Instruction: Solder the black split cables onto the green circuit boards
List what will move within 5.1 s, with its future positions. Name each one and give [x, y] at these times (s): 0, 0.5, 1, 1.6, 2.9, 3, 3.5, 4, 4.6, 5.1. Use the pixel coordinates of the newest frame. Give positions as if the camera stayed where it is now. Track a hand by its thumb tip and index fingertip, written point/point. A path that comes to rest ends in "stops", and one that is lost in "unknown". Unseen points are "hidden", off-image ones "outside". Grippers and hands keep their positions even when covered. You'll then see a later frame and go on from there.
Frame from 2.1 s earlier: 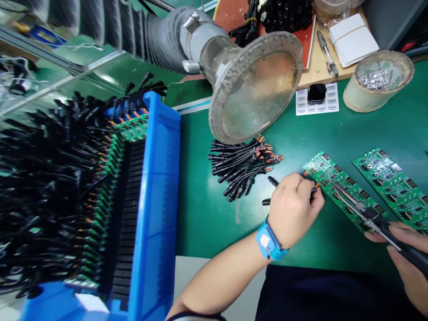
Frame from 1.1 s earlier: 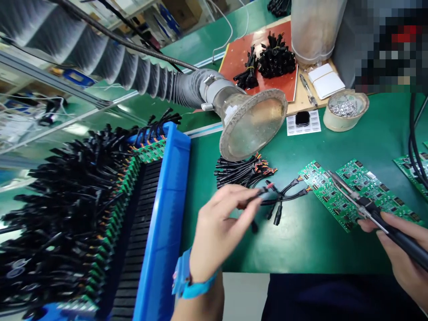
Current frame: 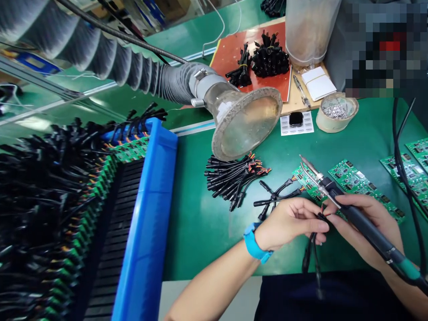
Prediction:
soldering iron: [353, 214] [356, 222] [361, 244] [356, 251] [358, 245] [357, 247] [357, 248] [357, 243] [354, 245] [354, 245]
black split cable: [314, 239] [310, 229] [300, 219] [302, 221] [303, 221] [303, 222] [303, 221] [303, 222] [304, 222] [306, 224]
left hand: [331, 229]/[325, 222] [322, 213]/[308, 207] [308, 206]/[304, 203] [309, 208]/[307, 204] [311, 209]/[306, 206] [311, 209]/[306, 206] [310, 207]/[307, 203] [311, 207]/[307, 202] [310, 206]/[308, 200] [309, 204]/[309, 202]
right hand: [332, 217]/[336, 201] [334, 219]/[339, 209] [361, 269]/[356, 253] [352, 263]/[345, 251] [359, 260]/[351, 244] [358, 260]/[349, 244] [354, 257]/[344, 250] [357, 259]/[347, 244] [353, 258]/[343, 246] [352, 257]/[339, 245]

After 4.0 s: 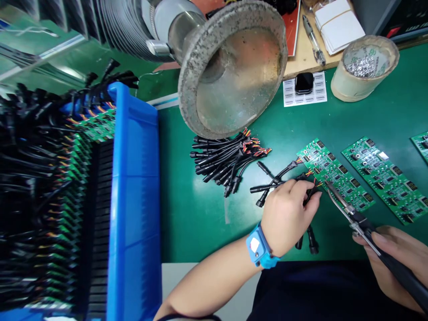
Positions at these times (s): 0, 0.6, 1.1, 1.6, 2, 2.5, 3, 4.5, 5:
soldering iron: [369, 235] [364, 236] [364, 236] [379, 226] [376, 223] [371, 220] [372, 223] [365, 232] [363, 231]
black split cable: [308, 210] [309, 211] [311, 213] [310, 210] [306, 215] [302, 189] [300, 187] [307, 187] hidden
left hand: [317, 195]/[313, 189] [317, 193]/[315, 187] [316, 191]/[316, 188] [318, 196]/[313, 185] [314, 195]/[318, 183] [312, 195]/[312, 185] [312, 189]/[313, 184] [314, 187]/[316, 180] [314, 187]/[316, 185]
right hand: [366, 250]/[359, 237] [361, 248]/[351, 236] [359, 247]/[347, 235] [371, 244]/[365, 231] [374, 240]/[373, 227] [368, 236]/[369, 223] [370, 236]/[367, 225] [361, 249]/[352, 238] [360, 254]/[354, 239]

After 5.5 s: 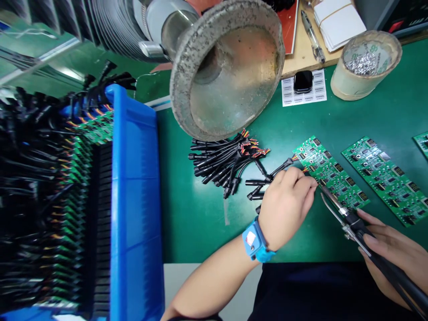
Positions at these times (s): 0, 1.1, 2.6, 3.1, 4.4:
soldering iron: [363, 234] [374, 227] [375, 233] [370, 229] [375, 236]
left hand: [314, 188]/[316, 187] [315, 190]/[316, 187] [314, 189]/[308, 183] [313, 187]/[305, 186] [313, 188]/[303, 189]
right hand: [358, 254]/[355, 240] [377, 246]/[370, 235] [371, 244]/[365, 236] [367, 242]/[359, 234] [375, 244]/[374, 238]

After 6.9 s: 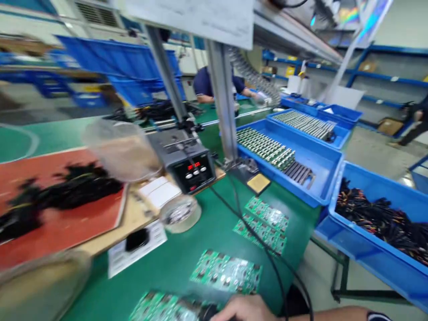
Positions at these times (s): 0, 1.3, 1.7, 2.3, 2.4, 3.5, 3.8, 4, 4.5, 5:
soldering iron: [207, 313] hidden outside outside outside outside outside outside outside outside

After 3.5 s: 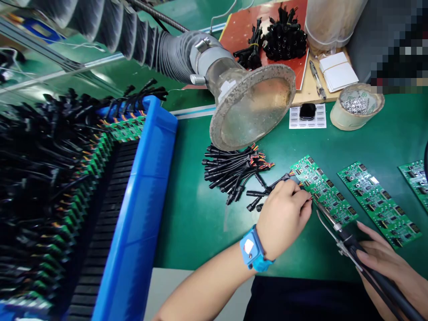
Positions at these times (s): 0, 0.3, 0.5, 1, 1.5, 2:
soldering iron: [356, 250] [355, 248] [365, 249] [354, 250] [357, 250] [407, 241]
right hand: [362, 265]/[353, 255] [365, 268]/[353, 257] [371, 272]/[363, 259] [357, 259]/[347, 253] [366, 267]/[354, 256] [414, 251]/[419, 243]

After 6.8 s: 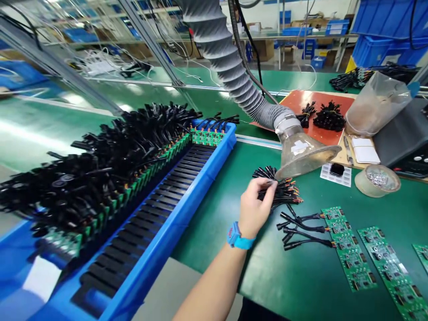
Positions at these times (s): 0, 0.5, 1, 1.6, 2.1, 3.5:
soldering iron: hidden [410, 272] [384, 264] [395, 265] [392, 268] [395, 303]
black split cable: [269, 185] [338, 265] [344, 268] [348, 276] [340, 278] [324, 266]
left hand: [274, 186]/[274, 183] [358, 253]/[345, 261] [355, 263]/[348, 273] [368, 268]/[351, 271] [367, 282]/[355, 265] [336, 251]/[333, 246]

